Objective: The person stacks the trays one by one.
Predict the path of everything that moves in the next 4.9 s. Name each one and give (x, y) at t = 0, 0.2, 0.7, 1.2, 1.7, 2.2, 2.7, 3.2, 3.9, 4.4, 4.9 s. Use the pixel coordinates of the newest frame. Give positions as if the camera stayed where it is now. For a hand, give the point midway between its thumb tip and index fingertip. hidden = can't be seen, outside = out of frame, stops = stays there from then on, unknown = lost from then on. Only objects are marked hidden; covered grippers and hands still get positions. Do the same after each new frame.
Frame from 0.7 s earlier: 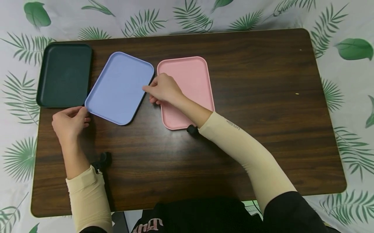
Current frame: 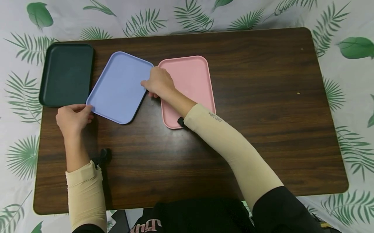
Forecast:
light blue tray: (120, 87) (120, 87) (120, 88) (120, 88) (119, 90) (117, 88) (117, 84) (122, 81) (141, 82) (154, 84) (165, 85)
left hand: (90, 104) (90, 104) (91, 105) (92, 107) (92, 111) (92, 112) (93, 113) (98, 114) (121, 120) (135, 124) (148, 127)
right hand: (148, 85) (148, 84) (149, 85) (150, 85) (150, 85) (150, 84) (152, 81) (158, 75) (173, 69) (182, 68) (193, 70)

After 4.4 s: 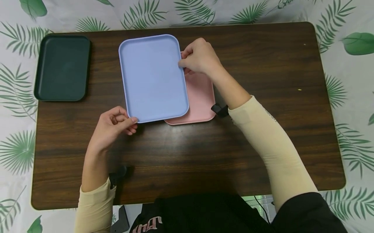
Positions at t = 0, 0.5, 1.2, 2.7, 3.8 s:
light blue tray: (154, 79) (165, 81) (179, 84) (186, 85) (187, 85)
left hand: (134, 121) (147, 124) (160, 124) (167, 122) (167, 121)
right hand: (183, 63) (194, 65) (205, 69) (211, 71) (212, 72)

